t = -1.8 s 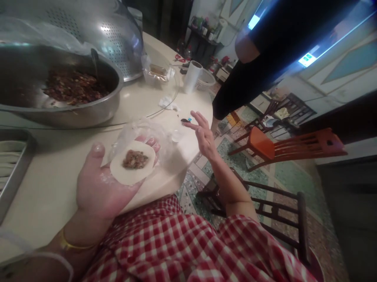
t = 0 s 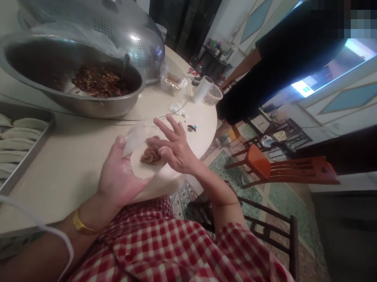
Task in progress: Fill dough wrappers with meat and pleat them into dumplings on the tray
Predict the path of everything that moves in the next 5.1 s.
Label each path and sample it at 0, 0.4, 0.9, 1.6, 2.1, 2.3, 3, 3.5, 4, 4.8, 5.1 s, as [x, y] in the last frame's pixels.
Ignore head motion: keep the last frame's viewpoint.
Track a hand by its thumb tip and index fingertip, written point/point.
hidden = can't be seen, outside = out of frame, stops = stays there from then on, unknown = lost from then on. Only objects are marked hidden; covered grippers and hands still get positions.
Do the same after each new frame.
dumpling wrapper with meat filling: [147, 160] [137, 161] [140, 157] [144, 151] [144, 152] [138, 153] [136, 152] [137, 152] [138, 148] [136, 150] [135, 150]
left hand: [126, 137]/[153, 132] [118, 138]/[149, 134] unknown
right hand: [154, 148]/[146, 142] [126, 168]/[123, 154] [120, 201]/[115, 166] [184, 133]/[182, 137] [156, 182]/[144, 158] [128, 192]/[123, 164] [143, 195]/[137, 171] [150, 186]/[144, 165] [181, 134]/[179, 137] [131, 189]/[126, 163] [149, 183]/[143, 160]

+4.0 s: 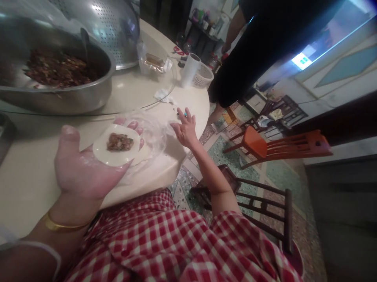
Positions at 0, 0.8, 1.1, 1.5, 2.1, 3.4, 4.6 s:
dumpling wrapper with meat filling: [117, 145] [114, 147] [114, 147] [114, 148] [119, 148] [134, 155] [134, 173]
left hand: [73, 123]/[119, 121] [68, 127]/[122, 121] [63, 126]/[117, 122] [67, 127]/[120, 122] [75, 128]/[123, 123] [97, 136]/[135, 132] [136, 160]/[144, 154]
right hand: [169, 123]/[169, 128] [117, 189]/[105, 163] [137, 179]/[126, 157] [139, 170]/[133, 148] [148, 160]/[142, 150] [153, 157]/[147, 155] [141, 171]/[138, 171]

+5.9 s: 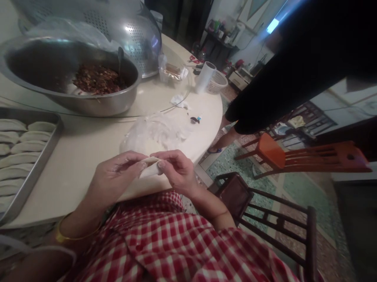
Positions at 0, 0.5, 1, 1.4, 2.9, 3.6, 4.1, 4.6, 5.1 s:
dumpling wrapper with meat filling: [150, 165] [145, 166] [140, 168] [138, 166] [137, 168] [134, 167] [132, 168] [136, 165] [146, 157]
left hand: [145, 162]/[146, 162] [139, 165]/[143, 168] [136, 163]/[139, 165] [135, 163]/[142, 163] [130, 169]/[135, 168] [128, 170]/[131, 166] [135, 166]/[138, 162] [135, 165]/[134, 152] [147, 155]/[146, 146]
right hand: [158, 165]/[157, 160] [155, 165]/[149, 162] [147, 169]/[141, 164] [151, 165]/[146, 163] [146, 166]/[139, 165] [147, 163]/[138, 164] [144, 167]/[141, 157] [145, 165]/[144, 151] [156, 156]/[152, 142]

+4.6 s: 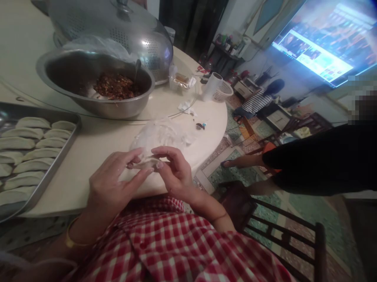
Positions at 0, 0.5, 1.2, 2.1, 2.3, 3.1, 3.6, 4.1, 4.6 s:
dumpling wrapper with meat filling: [147, 164] [156, 157] [158, 162] [154, 163] [158, 161] [160, 162] stops
left hand: [146, 165]/[147, 152] [158, 156]/[156, 148] [162, 164]/[157, 161] [159, 162]/[159, 157] [158, 160]/[158, 158] [161, 161]/[160, 156] [163, 162]/[161, 159] [166, 158]/[163, 154] [167, 159]/[163, 153]
right hand: [156, 165]/[155, 152] [166, 157]/[164, 144] [168, 154]/[166, 158] [165, 163]/[155, 162] [172, 161]/[166, 158] [170, 159]/[169, 161] [167, 156]/[165, 159] [169, 163]/[165, 160] [167, 163]/[161, 157]

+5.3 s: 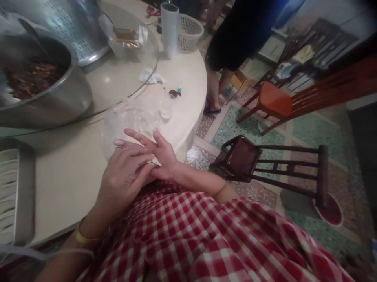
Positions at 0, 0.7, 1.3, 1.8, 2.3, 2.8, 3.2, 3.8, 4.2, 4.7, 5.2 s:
dumpling wrapper with meat filling: [147, 162] [151, 158] [153, 158] [156, 157] [157, 156] [158, 157] [159, 157] [159, 158] [161, 157] stops
left hand: [149, 165]/[154, 160] [154, 159]/[157, 156] [157, 157]/[157, 160] [165, 156]/[164, 159] [164, 156]/[167, 151] [156, 154]/[162, 152] [156, 155]/[167, 146] [158, 155]/[164, 153] [153, 155]/[161, 153] [150, 156]/[156, 154] [149, 154]/[151, 157]
right hand: [148, 126]/[121, 132] [157, 122]/[127, 128] [152, 128]/[126, 139] [158, 137]/[139, 130] [160, 136]/[142, 129] [163, 134]/[140, 125] [165, 134]/[145, 125] [164, 133]/[144, 125] [170, 129]/[148, 123] [173, 130]/[149, 121] [179, 130]/[156, 118]

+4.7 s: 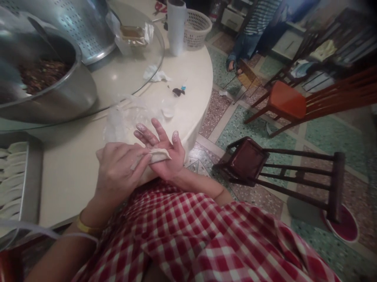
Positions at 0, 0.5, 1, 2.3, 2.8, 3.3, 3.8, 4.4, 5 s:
dumpling wrapper with meat filling: [159, 156] [159, 155] [157, 151] [152, 152] [152, 152] [152, 153] [153, 151] stops
left hand: [147, 155]/[153, 154] [146, 153]/[149, 157] [142, 156]/[143, 155] [140, 151]/[144, 153] [140, 153]/[147, 152] [145, 152]/[151, 151] [139, 154]/[139, 151] [142, 157]/[143, 155] [142, 153]/[143, 153]
right hand: [173, 129]/[150, 119] [179, 130]/[156, 117] [183, 127]/[161, 113] [176, 129]/[156, 114] [175, 130]/[154, 115] [174, 131]/[152, 117] [176, 128]/[156, 115] [181, 128]/[161, 112] [176, 129]/[157, 113]

